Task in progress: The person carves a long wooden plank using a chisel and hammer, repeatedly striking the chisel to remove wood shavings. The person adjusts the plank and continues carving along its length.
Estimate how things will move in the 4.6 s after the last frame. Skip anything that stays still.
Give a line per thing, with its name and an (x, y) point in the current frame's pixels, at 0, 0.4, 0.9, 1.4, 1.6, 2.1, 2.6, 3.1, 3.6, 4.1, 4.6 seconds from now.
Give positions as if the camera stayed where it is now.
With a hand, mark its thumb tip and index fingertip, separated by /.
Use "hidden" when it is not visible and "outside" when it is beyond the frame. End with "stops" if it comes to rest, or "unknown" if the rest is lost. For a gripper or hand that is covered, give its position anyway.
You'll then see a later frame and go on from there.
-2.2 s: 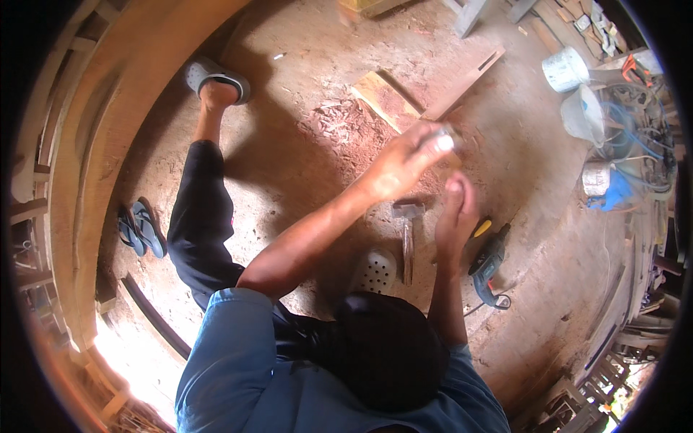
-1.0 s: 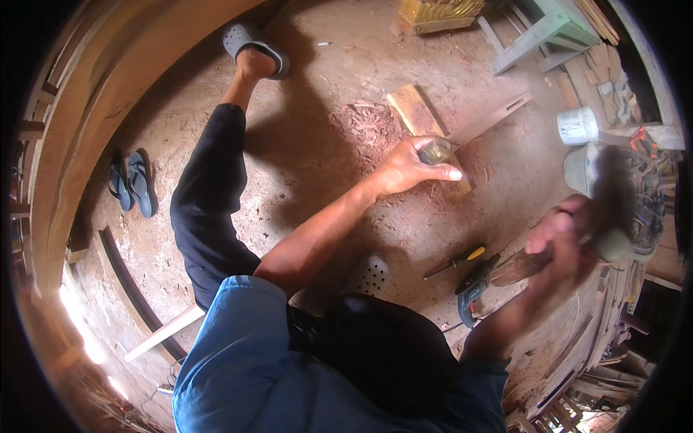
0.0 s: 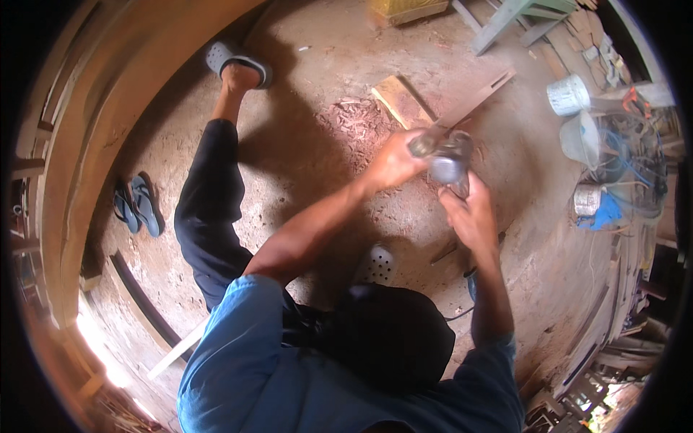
short sledge hammer with wooden handle: (452, 162) (536, 173) (454, 128) (521, 111) (448, 112) (472, 120) (578, 141) (511, 122) (532, 140) (489, 115) (600, 167)
wide chisel with dark handle: (424, 144) (427, 135) (418, 138) (424, 117) (424, 123) (424, 136) (418, 126) (411, 136) (425, 126) (414, 141) (413, 126)
left hand: (442, 162)/(439, 143) (454, 153)/(436, 146) (452, 149)/(450, 126) (455, 139)/(443, 118) (454, 150)/(444, 107) (446, 148)/(446, 121) (441, 148)/(434, 134) (431, 152)/(429, 138) (449, 140)/(445, 128) (434, 155)/(431, 139) (440, 147)/(431, 133)
right hand: (446, 185)/(451, 174) (495, 195)/(502, 184) (453, 164)/(458, 143) (497, 143)/(501, 136) (458, 132)/(464, 119) (449, 160)/(458, 146) (525, 163)/(529, 157) (454, 154)/(463, 146) (498, 175)/(505, 154) (455, 151)/(467, 140) (518, 160)/(523, 144)

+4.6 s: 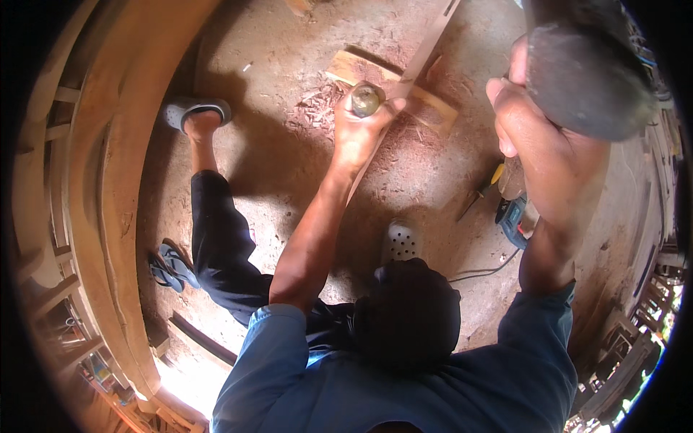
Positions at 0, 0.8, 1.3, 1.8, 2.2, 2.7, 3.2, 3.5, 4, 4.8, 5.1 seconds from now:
short sledge hammer with wooden handle: (583, 70) (442, 205) (441, 205) (443, 202) (445, 194) (458, 177) (486, 175) (439, 128) (557, 119) (521, 102) (424, 103)
wide chisel with dark handle: (365, 100) (395, 122) (365, 100) (349, 61) (405, 86) (406, 86) (426, 117) (415, 116) (410, 113) (414, 115) (402, 109)
left hand: (401, 109)/(388, 97) (420, 138)/(406, 129) (408, 109)/(387, 90) (398, 74)/(373, 68) (436, 109)/(417, 97) (437, 112)/(421, 98) (441, 145)/(432, 123) (433, 136)/(431, 118) (428, 139)/(421, 118) (429, 140)/(427, 123) (425, 137)/(427, 119)
right hand: (471, 99)/(470, 75) (446, 224)/(451, 219) (443, 225)/(446, 219) (444, 222)/(449, 215) (441, 215)/(446, 214) (449, 206)/(452, 203) (467, 205)/(471, 200) (449, 152)/(456, 138) (486, 146)/(492, 134) (479, 138)/(479, 112) (429, 137)/(432, 121)

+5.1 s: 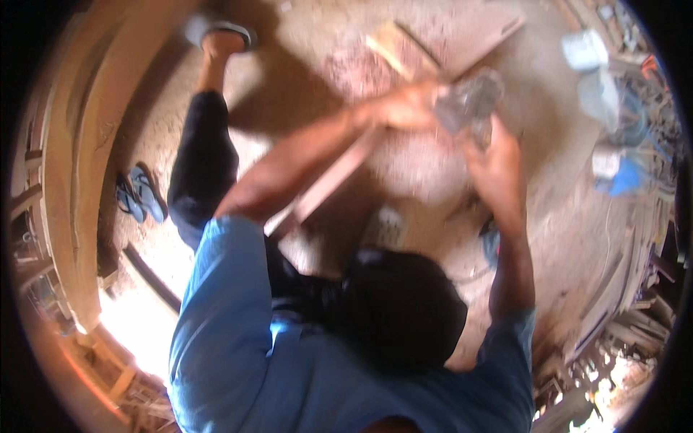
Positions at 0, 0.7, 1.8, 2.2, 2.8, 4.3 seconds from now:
short sledge hammer with wooden handle: (471, 103) (592, 198) (488, 153) (569, 193) (597, 199) (549, 165)
wide chisel with dark handle: (444, 100) (470, 99) (410, 150) (466, 111) (444, 114) (452, 88)
left hand: (457, 134)/(462, 118) (478, 131)/(471, 117) (432, 164)/(430, 145) (470, 146)/(462, 127) (448, 147)/(450, 127) (470, 124)/(459, 106)
right hand: (465, 136)/(471, 122) (539, 197)/(547, 193) (466, 180)/(472, 163) (512, 197)/(521, 207) (491, 168)/(505, 153) (505, 182)/(517, 169)

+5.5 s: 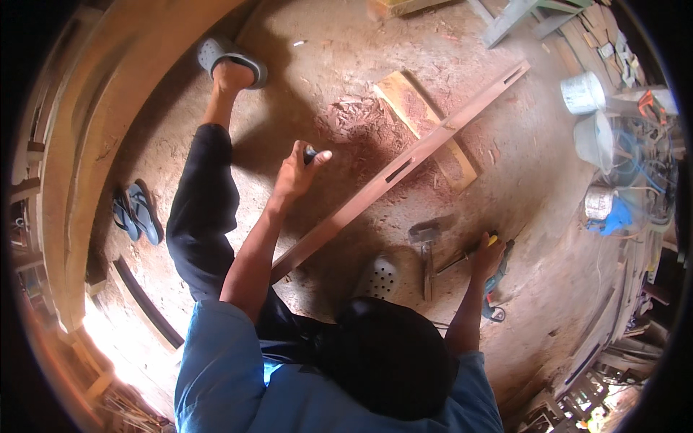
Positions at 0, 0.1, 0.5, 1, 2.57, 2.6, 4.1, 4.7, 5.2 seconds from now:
wide chisel with dark handle: (309, 155) (315, 161) (295, 189) stops
narrow chisel with yellow and black handle: (473, 250) (473, 252) (496, 221) (454, 158) (433, 154) (433, 149) (430, 147) (420, 145) (433, 148)
left hand: (327, 155)/(309, 148) (330, 162)/(313, 154) (331, 244)/(313, 219) (314, 250)/(305, 232) (320, 253)/(306, 236) (319, 252)/(305, 235) stops
right hand: (483, 235)/(499, 239) (483, 234)/(500, 237) (523, 203)/(518, 202) (503, 127)/(497, 135) (411, 140)/(414, 142) (413, 132)/(415, 135) (459, 105)/(455, 117) (442, 115)/(440, 122) (464, 108)/(462, 110)

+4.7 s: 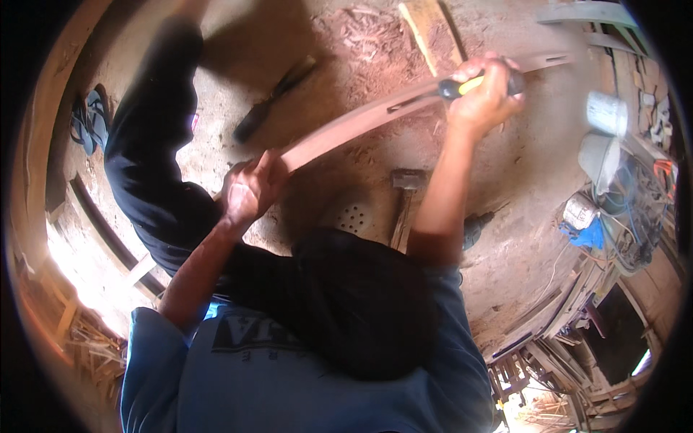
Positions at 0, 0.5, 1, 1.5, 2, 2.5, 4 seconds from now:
narrow chisel with yellow and black handle: (452, 90) (465, 98) (460, 100) (455, 91) (451, 91) (448, 89) (556, 101)
long reddish wooden plank with slots: (370, 117) (373, 118) (371, 117) (369, 115) (370, 114) (369, 115) (398, 131)
left hand: (279, 172)/(276, 159) (283, 173)/(279, 155) (280, 169)/(277, 154) (290, 173)/(277, 153) (290, 171)/(276, 151) (290, 171)/(275, 152) (497, 102)/(504, 71)
right hand: (486, 66)/(481, 73) (514, 71)/(510, 72) (512, 66)/(507, 71) (500, 65)/(496, 68) (523, 81)/(487, 75) (519, 72)/(485, 71) (628, 158)/(593, 94)

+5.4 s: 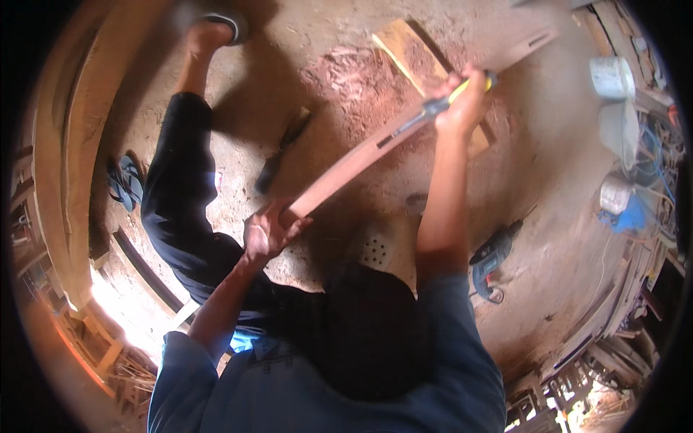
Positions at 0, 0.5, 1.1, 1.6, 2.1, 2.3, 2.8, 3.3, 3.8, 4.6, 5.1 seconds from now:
narrow chisel with yellow and black handle: (437, 106) (445, 111) (443, 107) (466, 99) (446, 113) (433, 114) (437, 110) (436, 110) (442, 115) (420, 128) (434, 126)
right hand: (470, 65)/(465, 69) (479, 68)/(477, 75) (477, 79)/(451, 94) (507, 76)/(473, 87) (474, 73)/(475, 78) (458, 71)/(460, 72) (463, 66)/(464, 73) (468, 64)/(465, 70) (479, 76)/(484, 79) (461, 103)/(467, 102) (472, 90)/(477, 97)

